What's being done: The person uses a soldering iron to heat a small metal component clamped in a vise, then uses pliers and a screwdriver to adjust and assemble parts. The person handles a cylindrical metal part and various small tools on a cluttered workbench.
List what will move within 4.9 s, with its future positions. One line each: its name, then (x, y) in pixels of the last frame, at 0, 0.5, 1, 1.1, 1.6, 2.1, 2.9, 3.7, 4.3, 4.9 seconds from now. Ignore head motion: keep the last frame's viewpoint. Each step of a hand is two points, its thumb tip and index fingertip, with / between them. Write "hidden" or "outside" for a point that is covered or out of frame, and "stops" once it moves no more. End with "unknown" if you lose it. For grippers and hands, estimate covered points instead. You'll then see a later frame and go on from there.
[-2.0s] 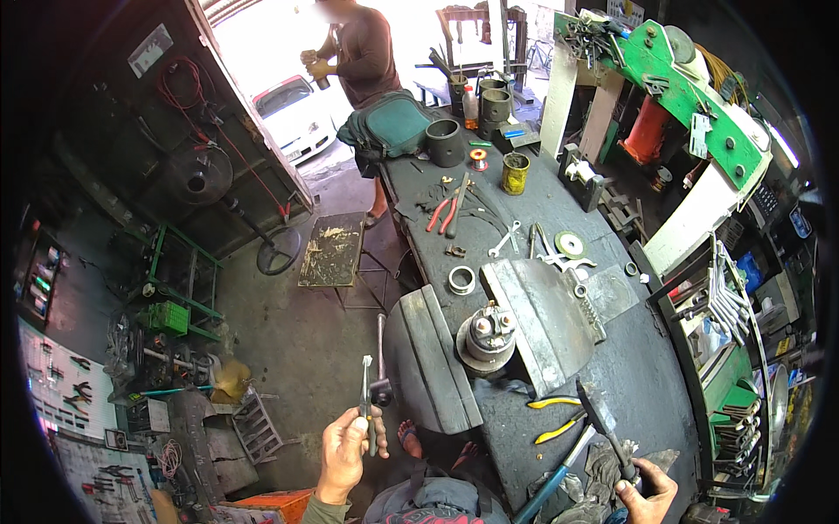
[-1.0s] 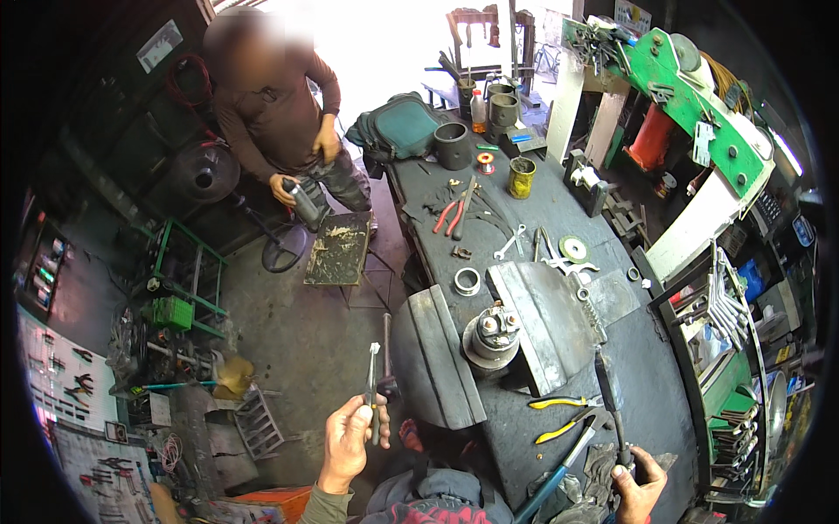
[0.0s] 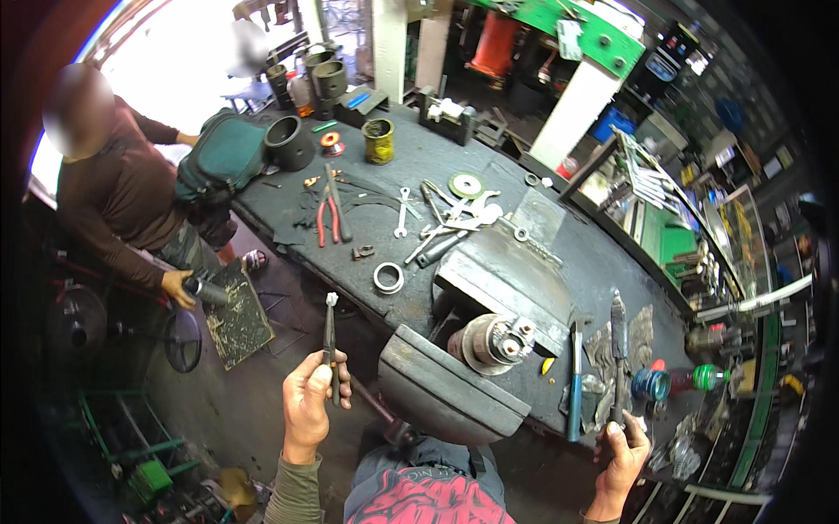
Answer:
large soldering iron with black handle: (620, 367) (606, 381) (603, 349) (599, 336) (632, 324) (433, 234) (354, 88) (295, 49) hidden hidden
dark-handled needle-nose pliers: (330, 341) (340, 316) (322, 352) (315, 360) (242, 355) (206, 345) (191, 273) (214, 238) hidden hidden
left hand: (325, 366)/(343, 357) (340, 345)/(360, 335) (333, 385)/(351, 369) (328, 397)/(344, 380) (240, 391)/(258, 375) (190, 369)/(204, 362) (182, 272)/(193, 276) (200, 235)/(208, 236) (199, 242)/(207, 243) (193, 237)/(202, 241)
right hand: (611, 425)/(618, 411) (602, 433)/(607, 419) (610, 406)/(606, 391) (608, 400)/(601, 384) (609, 399)/(607, 366) (342, 277)/(348, 270) (320, 91)/(323, 96) (277, 55)/(278, 52) (302, 52)/(311, 53) (305, 47)/(311, 50)

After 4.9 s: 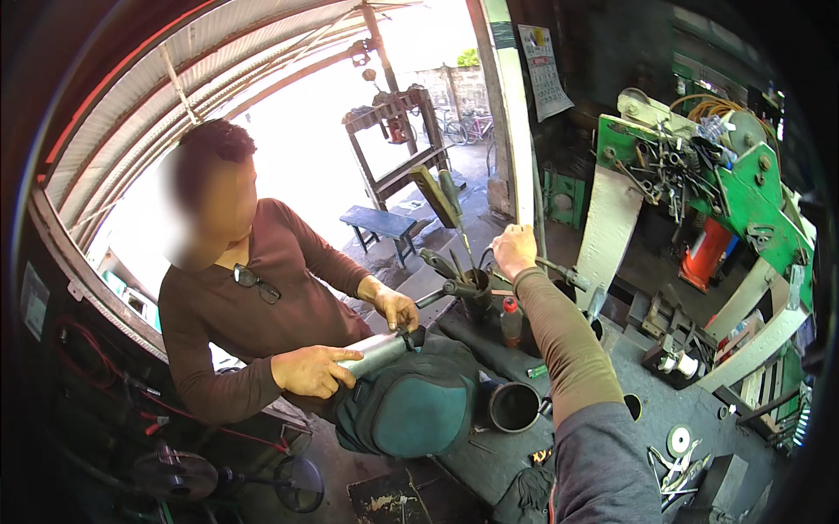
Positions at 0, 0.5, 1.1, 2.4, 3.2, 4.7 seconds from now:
dark-handled needle-nose pliers: hidden outside (578, 522) (607, 495) stops
left hand: outside outside (581, 518)/(583, 514) unknown
right hand: (497, 238)/(502, 240) (481, 417)/(496, 401) outside outside unknown

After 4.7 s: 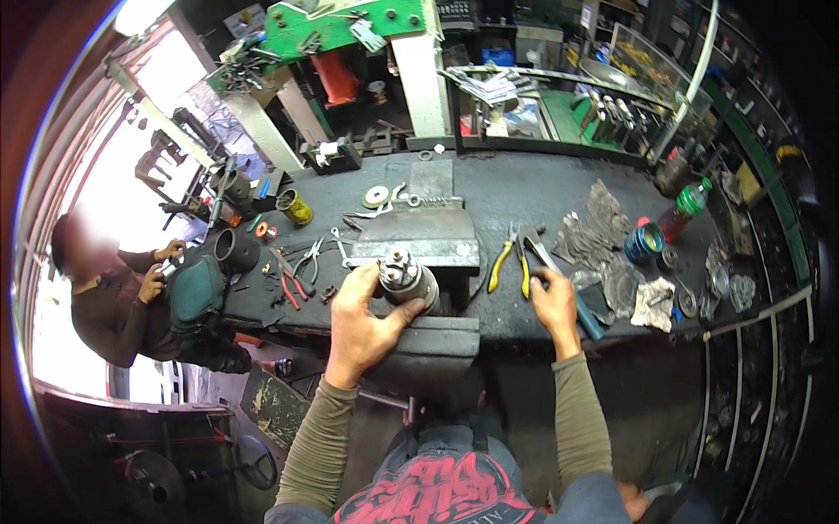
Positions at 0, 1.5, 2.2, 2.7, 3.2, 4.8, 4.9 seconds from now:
left hand: (418, 304)/(393, 269) (423, 310)/(396, 266) (423, 310)/(396, 268) (421, 308)/(395, 267) (422, 307)/(391, 268) (357, 245)/(358, 247) (356, 245)/(357, 247)
right hand: (534, 279)/(535, 271) (455, 308)/(448, 298) (457, 291)/(450, 282) (458, 304)/(440, 300) (469, 257)/(461, 248) (550, 431)/(564, 415) (551, 434)/(565, 418)

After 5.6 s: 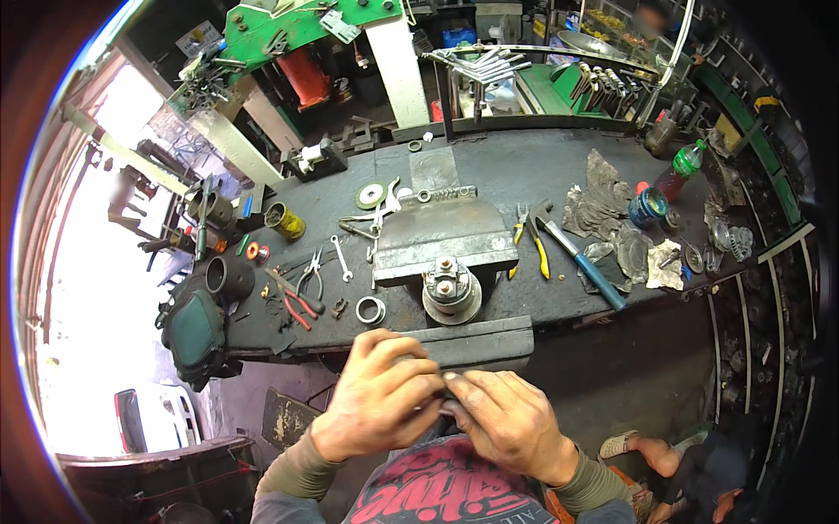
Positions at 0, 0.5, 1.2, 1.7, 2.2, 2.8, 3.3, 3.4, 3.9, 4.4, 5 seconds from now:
thin flat metal blade: (444, 381) (491, 313) (480, 309) (479, 301) (502, 274) (444, 195) (418, 200) (418, 188) (472, 148) hidden hidden
left hand: (430, 396)/(433, 380) (452, 320)/(415, 267) (456, 312)/(426, 267) (455, 310)/(425, 263) (454, 310)/(424, 263) (460, 314)/(431, 266) (464, 311)/(434, 263) (465, 310)/(435, 263) (471, 312)/(441, 262) (475, 312)/(448, 260) (475, 318)/(446, 265)
right hand: (457, 406)/(459, 373) (502, 333)/(510, 322) (485, 340)/(494, 322) (481, 332)/(488, 316) (505, 291)/(513, 281) (462, 192)/(454, 184) (438, 189)/(431, 182) (438, 180)/(432, 173) (478, 159)/(468, 146) (552, 380)/(550, 376) (402, 406)/(404, 400)

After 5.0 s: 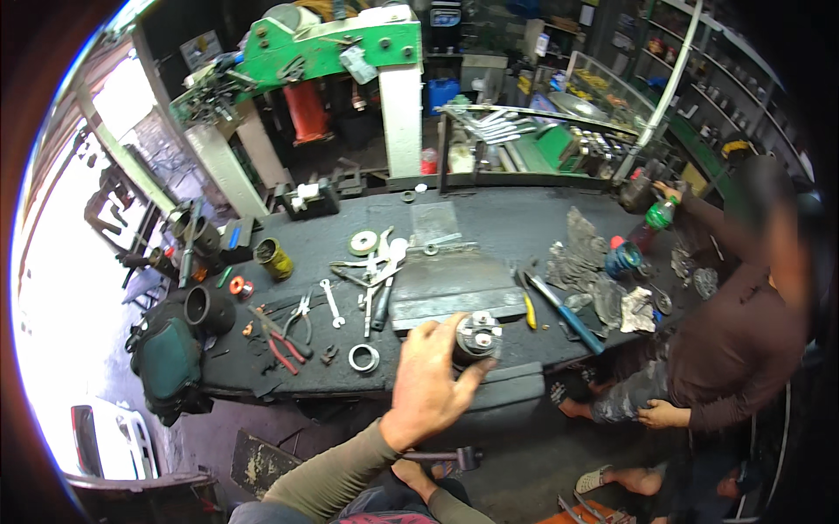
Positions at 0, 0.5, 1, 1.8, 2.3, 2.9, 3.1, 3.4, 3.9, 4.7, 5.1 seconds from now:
cylindrical starter solenoid with two studs: (476, 338) (470, 326) (461, 312) (320, 371) (285, 393) (267, 383) (262, 386) (235, 406) (232, 397) (359, 472) outside
hollow steel cylinder sleeve: hidden hidden hidden (457, 350) (464, 358) (318, 313) (309, 273) (303, 244) (298, 254) (298, 254) hidden
steel vise handle bar: (430, 456) (548, 431) (463, 441) stops
left hand: (489, 364)/(462, 316) (491, 350)/(467, 308) (472, 351)/(458, 308) (316, 356)/(325, 356) (278, 369)/(292, 377) (260, 361)/(273, 368) (254, 365)/(266, 370) (227, 389)/(241, 394) (224, 379)/(238, 385) (366, 439)/(381, 469) outside
right hand: (387, 453)/(387, 447) (573, 423)/(587, 407) (411, 472)/(408, 461) (438, 501)/(440, 481) (473, 364)/(527, 347) (322, 325)/(364, 300) (307, 287)/(339, 268) (300, 254)/(321, 241) (294, 274)/(314, 247) (368, 510)/(377, 508) outside

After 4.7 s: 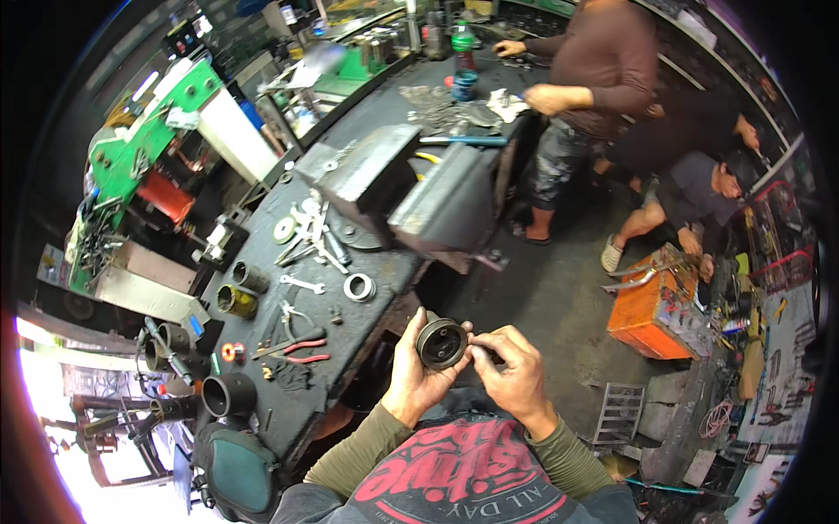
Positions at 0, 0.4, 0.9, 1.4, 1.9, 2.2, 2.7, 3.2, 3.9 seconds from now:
cylindrical starter solenoid with two studs: (440, 342) (603, 349) (682, 395) (702, 432) (703, 469) (706, 470) hidden hidden (655, 464)
left hand: (417, 311)/(450, 319) (605, 330)/(621, 343) (685, 394)/(681, 405) (703, 435)/(697, 443) (707, 474)/(703, 475) (709, 470)/(706, 473) (694, 421)/(691, 430) (660, 467)/(660, 474) (665, 450)/(660, 452)
right hand: (477, 351)/(479, 340) (614, 358)/(619, 355) (684, 414)/(684, 413) (698, 453)/(696, 451) (700, 481)/(698, 477) (704, 480)/(702, 478) unknown

